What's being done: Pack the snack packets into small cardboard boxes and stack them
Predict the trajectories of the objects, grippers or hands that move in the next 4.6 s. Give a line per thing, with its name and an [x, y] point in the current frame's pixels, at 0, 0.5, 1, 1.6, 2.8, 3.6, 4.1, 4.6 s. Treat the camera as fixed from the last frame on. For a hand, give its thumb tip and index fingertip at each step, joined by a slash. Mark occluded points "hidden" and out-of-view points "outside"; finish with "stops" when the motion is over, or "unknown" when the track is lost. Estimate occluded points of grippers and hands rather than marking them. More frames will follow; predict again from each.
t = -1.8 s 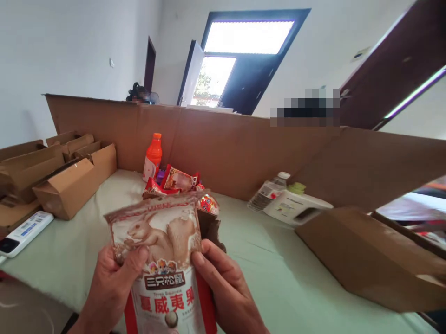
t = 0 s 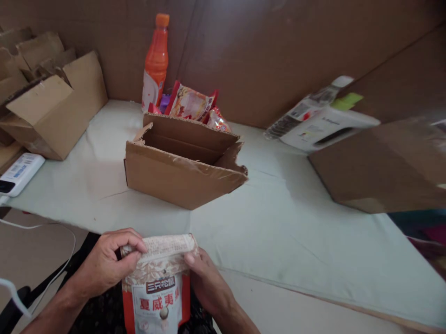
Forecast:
red and beige macadamia pouch: [157, 288] [260, 243] [193, 146] [177, 148] hidden hidden hidden hidden
small cardboard box with taped flaps: [183, 167] [183, 167] [191, 177] [188, 164] [187, 156] [204, 164] outside outside
left hand: [136, 252]/[145, 256] [131, 214]/[139, 194] [142, 161]/[158, 158] [141, 159]/[142, 134] [147, 147]/[153, 132] [155, 156]/[169, 137] unknown
right hand: [186, 258]/[168, 249] [278, 236]/[245, 226] [194, 137]/[210, 145] [199, 131]/[194, 130] [215, 172]/[209, 157] [224, 205]/[214, 167] outside outside

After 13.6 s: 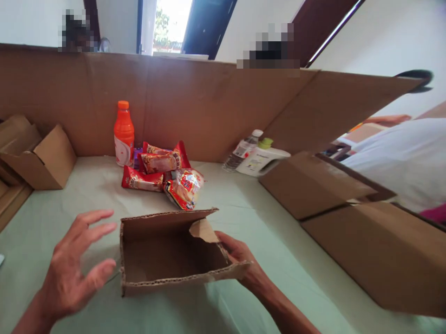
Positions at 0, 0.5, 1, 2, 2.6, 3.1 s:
small cardboard box with torn inner flap: [174, 250] [165, 261] [173, 258] [169, 269] [171, 254] [178, 256]
red snack packet: [162, 161] [162, 161] [158, 162] [154, 271] [160, 264] [160, 264]
left hand: [111, 254]/[119, 227] [129, 286]/[149, 278] [125, 297]/[146, 287] [122, 313]/[137, 320] [124, 301]/[117, 276] [122, 305]/[120, 280]
right hand: [208, 243]/[198, 241] [220, 203]/[209, 203] [164, 160]/[165, 161] [182, 262]/[185, 280] [237, 292]/[212, 238] [237, 304]/[202, 229]

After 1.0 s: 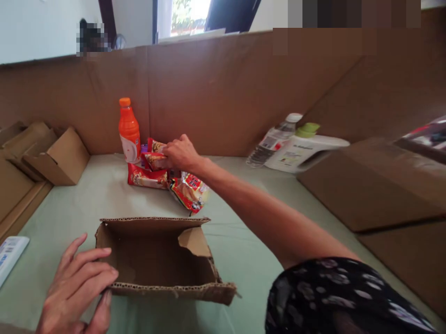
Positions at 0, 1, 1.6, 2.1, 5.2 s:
small cardboard box with torn inner flap: [162, 258] [153, 266] [158, 253] [161, 256] [345, 191]
red snack packet: [160, 160] [140, 269] [142, 263] [142, 263] hidden
left hand: [102, 288]/[119, 282] [95, 302]/[105, 310] [106, 291]/[92, 269] [103, 294]/[100, 273] [168, 275]/[178, 266]
right hand: [165, 157]/[167, 159] [166, 264]/[168, 282] [217, 304]/[197, 243] [213, 316]/[186, 234] [282, 219]/[275, 211]

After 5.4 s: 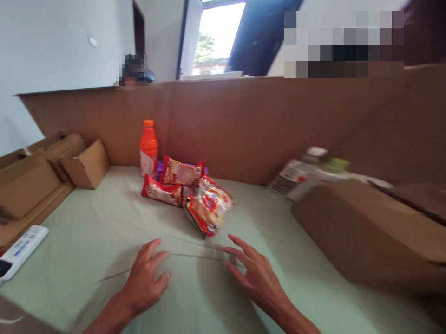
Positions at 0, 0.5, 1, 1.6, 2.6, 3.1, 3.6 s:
small brown cardboard box: [86, 164] [85, 162] [100, 195] [144, 287] [89, 316] [84, 291] [89, 269]
clear and red snack bag: [208, 206] [208, 206] [208, 206] [202, 201] [145, 219] [126, 244] [121, 245]
left hand: [159, 271]/[167, 254] [84, 165]/[76, 155] [69, 194]/[72, 192] [93, 273]/[106, 274] [96, 271]/[108, 272] [99, 272]/[110, 274] [101, 268]/[111, 268]
right hand: [226, 258]/[219, 250] [203, 251]/[199, 245] [210, 244]/[205, 240] [221, 210]/[208, 200] [176, 222]/[181, 233] [143, 251]/[142, 255] [136, 261]/[124, 272]

